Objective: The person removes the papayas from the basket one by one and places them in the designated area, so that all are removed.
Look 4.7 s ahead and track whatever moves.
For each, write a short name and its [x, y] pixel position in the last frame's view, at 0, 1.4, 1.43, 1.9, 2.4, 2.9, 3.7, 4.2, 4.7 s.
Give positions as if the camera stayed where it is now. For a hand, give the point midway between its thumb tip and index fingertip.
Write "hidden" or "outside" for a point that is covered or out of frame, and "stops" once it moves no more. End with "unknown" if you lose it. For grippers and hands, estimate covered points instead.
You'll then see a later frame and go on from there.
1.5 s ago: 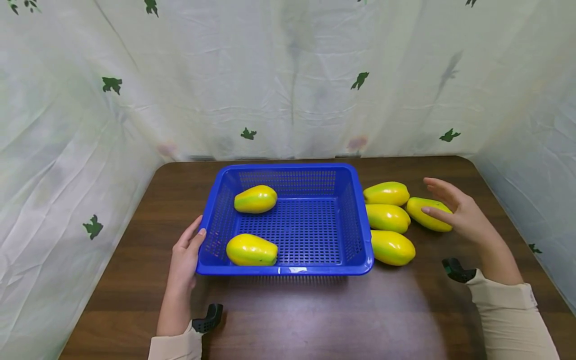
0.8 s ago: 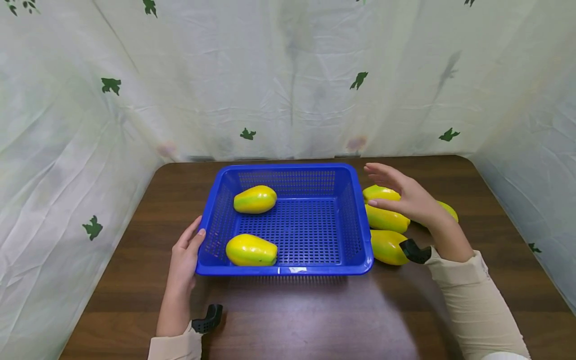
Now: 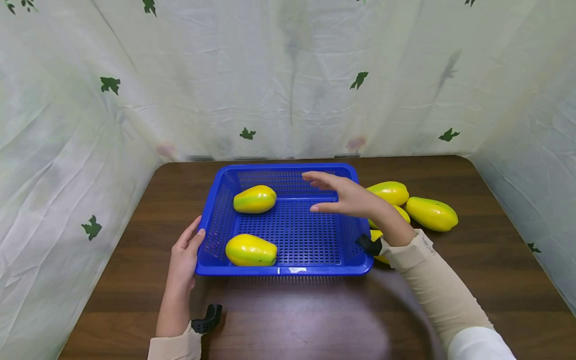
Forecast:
yellow-green papaya: [251, 251] [251, 251] [251, 251] [251, 251] [251, 250] [253, 239] [274, 212] [304, 199] [347, 197]
right hand: [298, 192] [240, 238] [239, 239] [240, 247] [242, 246] [248, 233] [272, 207] [304, 195] [349, 194]

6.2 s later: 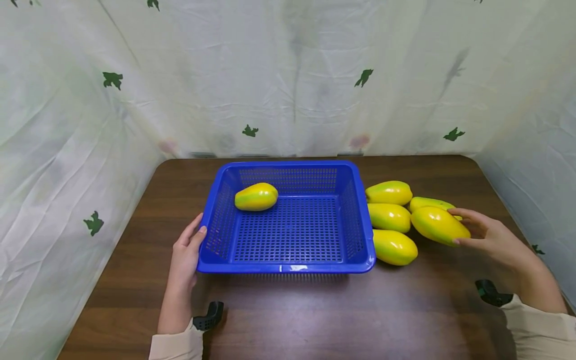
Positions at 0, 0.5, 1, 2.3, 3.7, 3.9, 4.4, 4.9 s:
right hand: [441, 226] [442, 228] [436, 230] [401, 185] [271, 182] [264, 185] [252, 193] [250, 194]

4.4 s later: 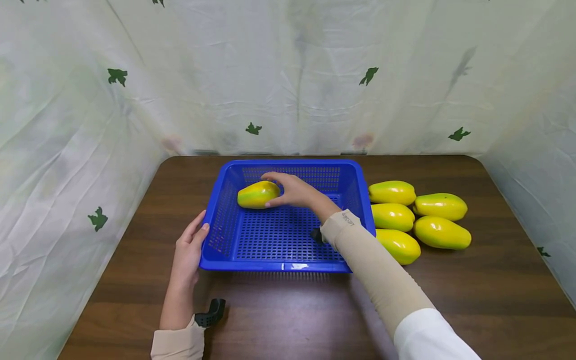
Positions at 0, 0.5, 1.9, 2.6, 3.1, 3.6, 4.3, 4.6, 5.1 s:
yellow-green papaya: [259, 195] [258, 195] [255, 193] [266, 189] [274, 185] [289, 182] [321, 192] [334, 197] [361, 205]
right hand: [255, 191] [252, 192] [253, 191] [266, 186] [276, 183] [294, 181] [326, 193] [340, 198] [368, 208]

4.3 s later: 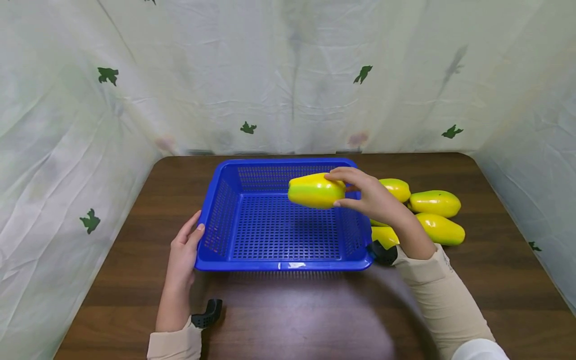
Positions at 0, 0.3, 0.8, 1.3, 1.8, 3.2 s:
yellow-green papaya: [317, 191] [330, 196] [356, 204] [383, 215] [416, 228] [442, 258]
right hand: [322, 191] [336, 197] [364, 206] [390, 218] [425, 234] [448, 259]

